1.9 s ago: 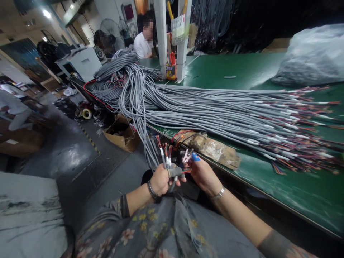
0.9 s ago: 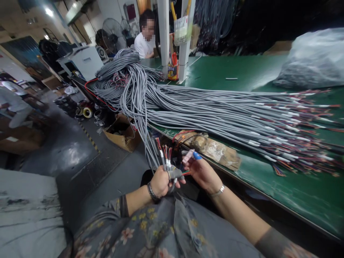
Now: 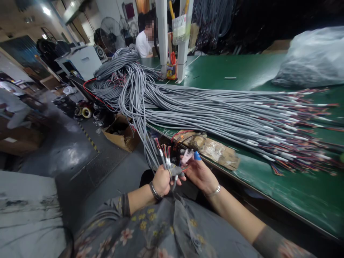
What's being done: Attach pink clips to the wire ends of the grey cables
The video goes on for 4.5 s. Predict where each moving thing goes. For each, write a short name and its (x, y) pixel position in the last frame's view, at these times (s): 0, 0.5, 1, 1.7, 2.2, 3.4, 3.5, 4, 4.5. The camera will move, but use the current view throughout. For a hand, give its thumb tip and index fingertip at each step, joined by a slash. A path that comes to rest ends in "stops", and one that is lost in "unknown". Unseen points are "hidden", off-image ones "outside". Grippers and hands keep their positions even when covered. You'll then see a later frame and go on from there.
left hand: (184, 167)/(180, 173) (182, 167)/(178, 173) (182, 165)/(178, 171) (185, 173)/(180, 180) (187, 174)/(181, 180) (179, 168)/(176, 175) (178, 166)/(176, 174) (179, 166)/(176, 172) (185, 167)/(181, 172)
right hand: (193, 153)/(184, 155) (194, 153)/(184, 158) (193, 151)/(183, 153) (183, 169)/(183, 172) (184, 174)/(181, 173) (180, 171)/(182, 175) (180, 171)/(183, 175) (193, 166)/(185, 171) (193, 153)/(186, 163)

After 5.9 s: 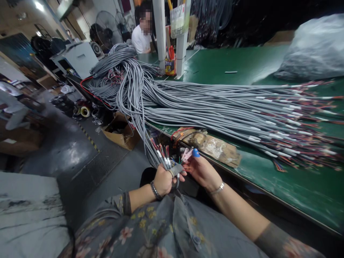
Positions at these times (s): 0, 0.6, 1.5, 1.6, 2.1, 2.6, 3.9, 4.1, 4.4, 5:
left hand: (184, 164)/(180, 169) (181, 166)/(177, 171) (184, 164)/(179, 169) (184, 164)/(180, 169) (179, 165)/(177, 171) (182, 162)/(177, 168) (179, 165)/(176, 173) (183, 170)/(178, 175) (186, 172)/(181, 177) (188, 166)/(182, 170)
right hand: (193, 150)/(185, 156) (192, 150)/(183, 154) (193, 151)/(183, 154) (190, 150)/(184, 152) (195, 150)/(184, 153) (193, 150)/(182, 153) (182, 166)/(180, 168) (178, 168)/(181, 169) (181, 169)/(183, 172) (193, 149)/(185, 156)

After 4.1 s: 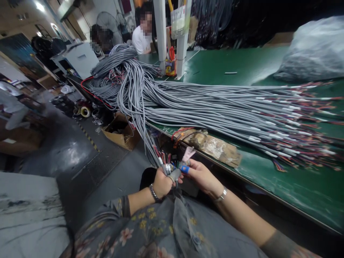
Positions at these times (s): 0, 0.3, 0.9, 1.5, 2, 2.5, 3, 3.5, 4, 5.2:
bunch of grey cables: (161, 163) (162, 163) (162, 156) (162, 156) (159, 157) (161, 158) (162, 161) (160, 160) (162, 163) (161, 153)
left hand: (183, 169)/(179, 175) (187, 172)/(182, 177) (188, 166)/(183, 170) (187, 167)/(182, 170) (182, 163)/(179, 168) (185, 163)/(180, 169) (185, 170)/(180, 176) (179, 166)/(176, 171) (187, 174)/(182, 179) (182, 166)/(180, 172)
right hand: (179, 168)/(181, 169) (182, 169)/(183, 172) (194, 149)/(185, 156) (193, 148)/(183, 154) (192, 151)/(185, 157) (190, 150)/(184, 153) (181, 167)/(183, 169) (186, 171)/(183, 168) (177, 169)/(180, 171) (192, 149)/(186, 156)

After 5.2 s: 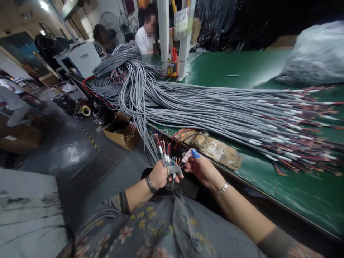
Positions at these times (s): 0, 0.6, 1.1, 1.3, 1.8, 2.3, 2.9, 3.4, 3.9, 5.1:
right hand: (192, 151)/(186, 158) (194, 151)/(187, 160) (195, 150)/(182, 155) (200, 150)/(184, 157) (192, 153)/(183, 159) (194, 150)/(183, 156) (193, 152)/(185, 154) (196, 152)/(185, 156) unknown

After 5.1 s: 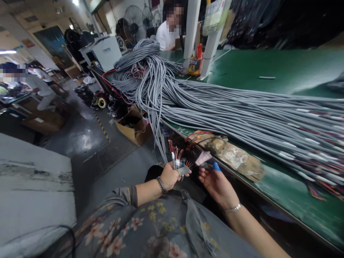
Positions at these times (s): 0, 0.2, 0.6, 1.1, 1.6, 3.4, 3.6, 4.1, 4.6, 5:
bunch of grey cables: (169, 157) (169, 157) (169, 158) (177, 175) (175, 175) (170, 170) (169, 163) (165, 156) (168, 159) (170, 161)
left hand: (193, 167)/(187, 171) (192, 166)/(186, 170) (193, 171)/(189, 165) (204, 187)/(200, 185) (203, 193)/(200, 191) (193, 185)/(184, 184) (191, 175)/(184, 180) (187, 167)/(180, 172) (191, 171)/(181, 175) (192, 174)/(181, 176)
right hand: (212, 163)/(204, 166) (209, 166)/(203, 168) (208, 167)/(204, 168) (201, 180)/(198, 177) (194, 180)/(191, 181) (186, 172)/(186, 174) (187, 170)/(188, 172) (188, 171)/(189, 173) (187, 169)/(187, 172) (185, 170)/(187, 170)

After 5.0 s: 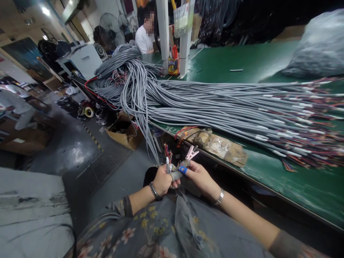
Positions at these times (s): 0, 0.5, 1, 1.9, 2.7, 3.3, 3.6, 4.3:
bunch of grey cables: (163, 162) (163, 162) (164, 163) (160, 160) (166, 156) stops
left hand: (186, 171)/(177, 175) (185, 171)/(177, 174) (187, 173)/(178, 176) (180, 168)/(175, 174) (189, 165)/(182, 170) (189, 169)/(181, 174) (188, 167)/(181, 173) (188, 165)/(181, 171)
right hand: (179, 169)/(181, 168) (181, 168)/(180, 167) (179, 169)/(180, 170) (187, 166)/(183, 167) (195, 149)/(186, 155) (203, 148)/(187, 154) (196, 151)/(189, 155) (197, 149)/(187, 155)

